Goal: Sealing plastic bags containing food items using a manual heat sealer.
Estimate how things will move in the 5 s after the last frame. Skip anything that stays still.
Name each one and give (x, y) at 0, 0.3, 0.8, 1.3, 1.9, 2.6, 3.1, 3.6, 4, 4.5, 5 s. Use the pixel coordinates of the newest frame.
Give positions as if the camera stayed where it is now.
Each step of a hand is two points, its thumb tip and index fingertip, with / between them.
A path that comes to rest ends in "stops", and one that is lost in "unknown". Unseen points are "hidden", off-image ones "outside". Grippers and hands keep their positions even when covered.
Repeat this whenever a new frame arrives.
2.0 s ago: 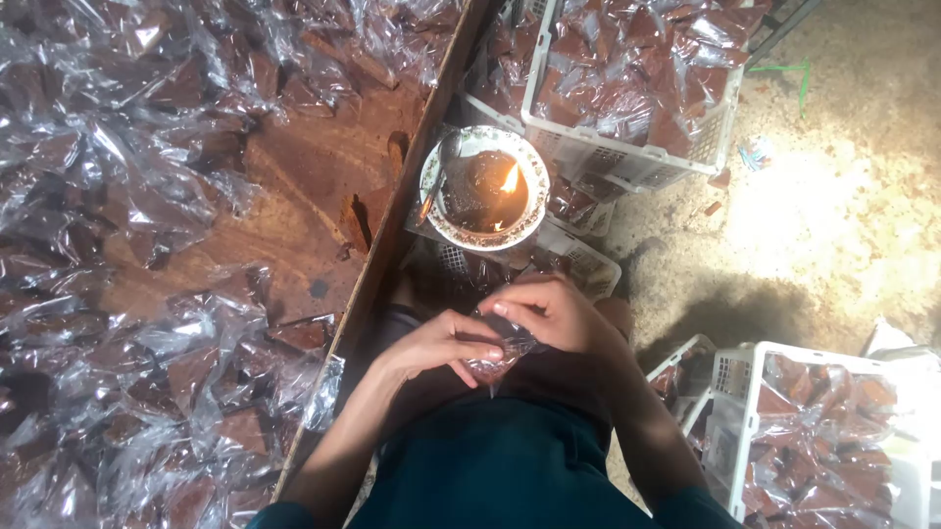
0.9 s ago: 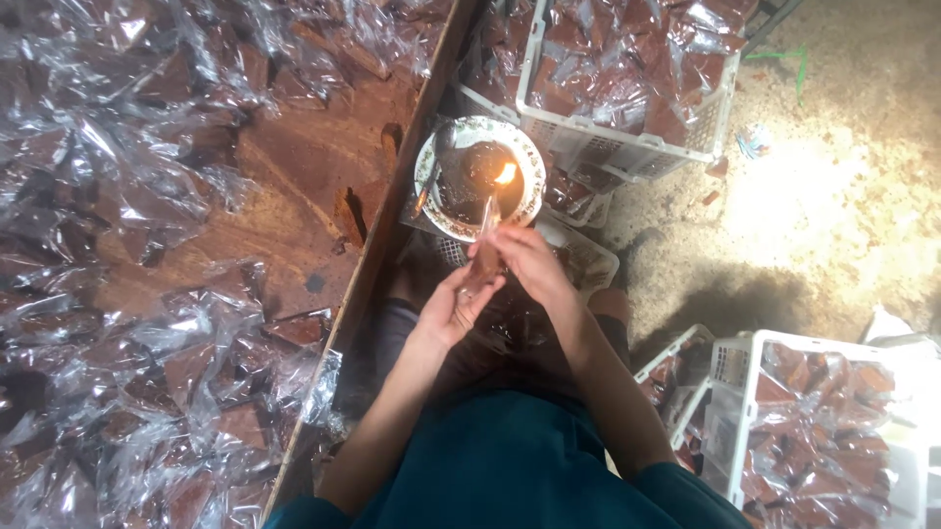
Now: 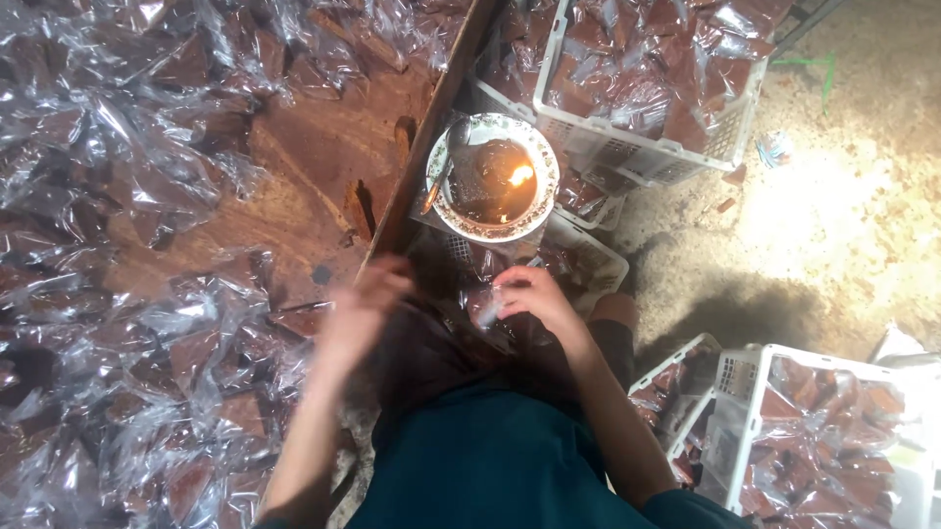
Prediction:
brown wedge in clear plastic bag: (240, 279) (240, 277) (236, 235) (440, 296) (499, 336) (490, 311) (503, 276) (494, 283) (518, 234) (507, 292) hidden
left hand: (396, 286)/(400, 263) (295, 310)/(249, 264) (274, 246)/(227, 203) (445, 267)/(439, 240) (503, 346)/(507, 349) (492, 312)/(496, 302) (485, 279)/(492, 271) (441, 220)/(473, 211) (501, 270)/(524, 278) (496, 282)/(498, 263) (171, 285)/(88, 280)
right hand: (500, 295)/(493, 282) (501, 316)/(489, 304) (477, 327)/(473, 320) (478, 318)/(477, 259) (494, 285)/(497, 291) (521, 295)/(510, 283) (518, 280)/(502, 247) (488, 282)/(489, 303) (513, 210)/(502, 223) (513, 259)/(497, 254) (511, 288)/(504, 278)

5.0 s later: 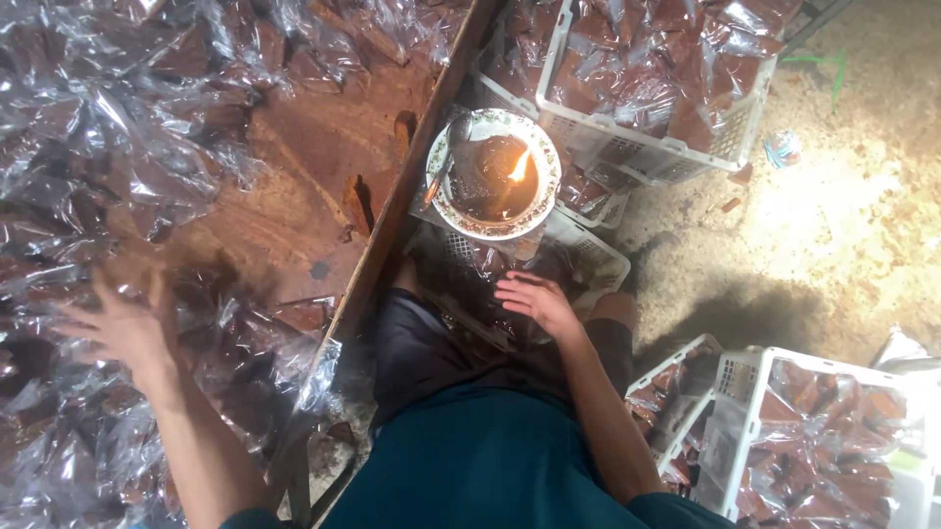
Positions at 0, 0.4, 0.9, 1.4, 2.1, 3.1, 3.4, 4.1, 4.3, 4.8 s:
brown wedge in clear plastic bag: hidden hidden (344, 246) (468, 272) (494, 329) (474, 336) (465, 322) (485, 316) (470, 291) (500, 246)
brown wedge in clear plastic bag: hidden (286, 247) (315, 210) stops
left hand: (169, 277)/(87, 271) (347, 268)/(322, 238) (381, 237)/(356, 212) (473, 273)/(465, 272) (485, 277)/(497, 320) (474, 347)/(477, 338) (467, 322)/(464, 311) (489, 270)/(516, 284) (451, 249)/(472, 253) (475, 268)/(503, 274)
right hand: (510, 285)/(504, 275) (511, 300)/(506, 297) (485, 309)/(476, 310) (493, 281)/(497, 267) (513, 271)/(507, 267) (510, 310)/(499, 299) (497, 306)/(495, 307) (480, 302)/(461, 309) (472, 299)/(468, 319) (498, 216)/(486, 233)

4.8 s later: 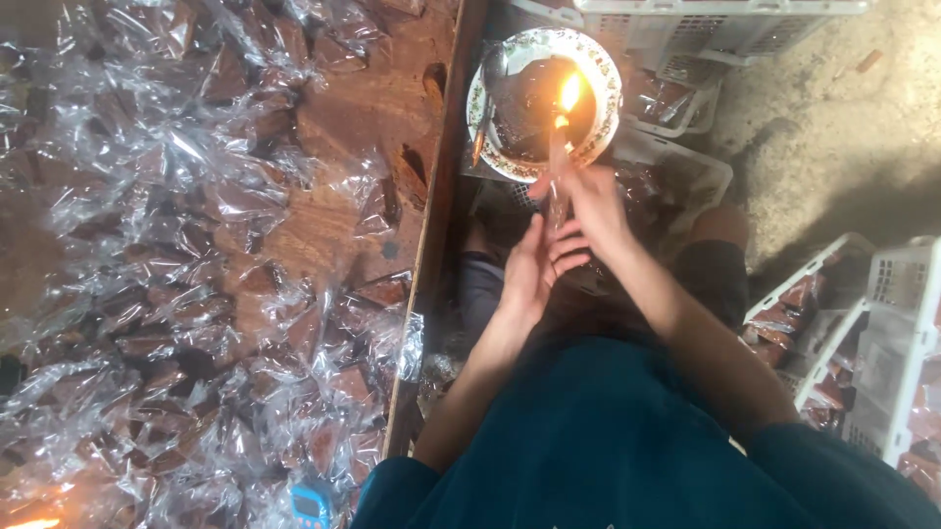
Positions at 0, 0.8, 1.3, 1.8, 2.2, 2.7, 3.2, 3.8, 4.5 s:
brown wedge in clear plastic bag: (373, 197) (364, 189) (527, 286) (566, 302) (555, 282) (561, 240) (570, 206) (577, 233) hidden
brown wedge in clear plastic bag: hidden (251, 197) (251, 197) (251, 197) (251, 197) (251, 197) (251, 197) (251, 197) (252, 223)
left hand: (537, 217)/(571, 217) (382, 212)/(356, 187) (513, 243)/(534, 236) (592, 308)/(579, 284) (565, 281)/(564, 275) (546, 233)/(562, 237) (516, 200)/(533, 187) (556, 228)/(566, 223) (301, 205)/(261, 205)
right hand: (548, 156)/(541, 177) (574, 271)/(570, 253) (541, 272)/(537, 263) (561, 256)/(563, 263) (581, 267)/(563, 245) (570, 243)/(560, 221) (556, 184)/(552, 181) (564, 200)/(553, 175) (603, 265)/(597, 255)

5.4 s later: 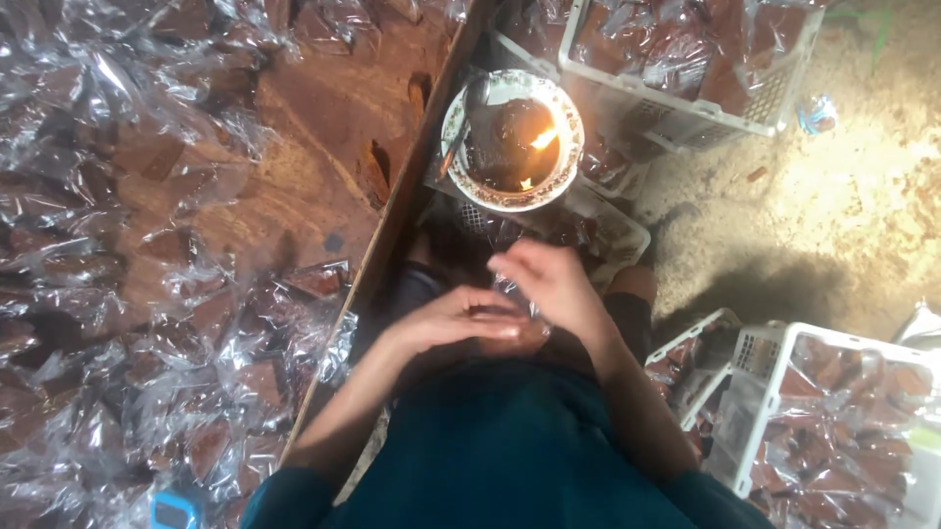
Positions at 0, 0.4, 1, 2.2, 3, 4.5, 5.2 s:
brown wedge in clear plastic bag: (512, 320) (520, 304) (510, 291) (513, 267) (525, 233) hidden hidden
brown wedge in clear plastic bag: hidden hidden hidden hidden hidden (185, 136) (484, 249)
left hand: (519, 335)/(526, 317) (530, 314)/(528, 299) (512, 287)/(515, 267) (507, 253)/(510, 240) (467, 212)/(484, 212) (199, 121)/(206, 135) (481, 272)/(479, 234)
right hand: (494, 261)/(497, 271) (623, 203)/(567, 219) (539, 261)/(547, 237) (548, 245)/(555, 233) (519, 211)/(516, 204) (533, 304)/(532, 283) (478, 262)/(490, 218)

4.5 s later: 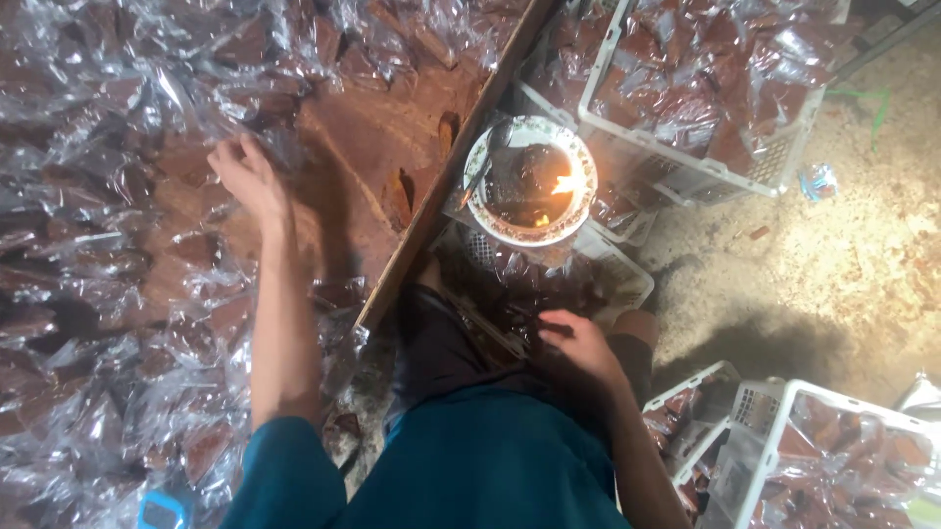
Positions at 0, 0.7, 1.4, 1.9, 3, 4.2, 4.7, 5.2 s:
brown wedge in clear plastic bag: (231, 147) (502, 275) (561, 439) (518, 337) (518, 277) hidden hidden hidden
brown wedge in clear plastic bag: hidden hidden hidden hidden hidden (253, 118) (444, 227) (499, 281)
left hand: (246, 135)/(250, 148) (500, 295)/(500, 260) (441, 243)/(515, 261) (530, 342)/(530, 335) (517, 262)/(523, 258) (295, 115)/(233, 93) (405, 179)/(429, 190) (507, 288)/(496, 273)
right hand: (540, 336)/(540, 315) (494, 287)/(509, 247) (509, 369)/(520, 376) (533, 290)/(527, 284) (555, 269)/(546, 248) (560, 319)/(560, 301) (546, 289)/(515, 275) (527, 285)/(525, 278)

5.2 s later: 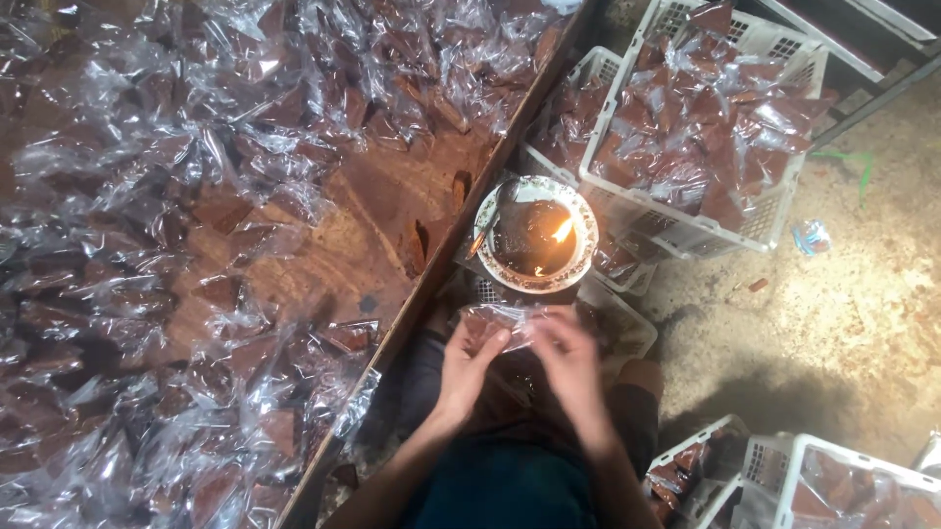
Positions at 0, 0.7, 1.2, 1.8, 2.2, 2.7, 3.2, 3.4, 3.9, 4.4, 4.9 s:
brown wedge in clear plastic bag: (500, 326) (560, 449) (508, 383) (503, 347) (522, 339) (539, 283) (521, 321) (538, 347) hidden hidden hidden
brown wedge in clear plastic bag: hidden hidden hidden hidden hidden hidden hidden hidden (272, 168) (340, 205) (365, 241)
left hand: (508, 333)/(498, 319) (462, 306)/(514, 355) (526, 407)/(517, 403) (504, 330)/(505, 325) (514, 316)/(530, 318) (492, 303)/(513, 320) (506, 312)/(517, 305) (501, 330)/(506, 309) (308, 170)/(251, 159) (395, 237)/(364, 220) (380, 281)/(395, 298)
right hand: (527, 330)/(525, 324) (556, 379)/(536, 412) (545, 353)/(543, 332) (551, 341)/(541, 318) (518, 334)/(508, 343) (553, 249)/(542, 257) (533, 303)/(549, 270) (533, 327)/(526, 316) (596, 401)/(598, 391) (545, 381)/(541, 372) (500, 373)/(494, 345)

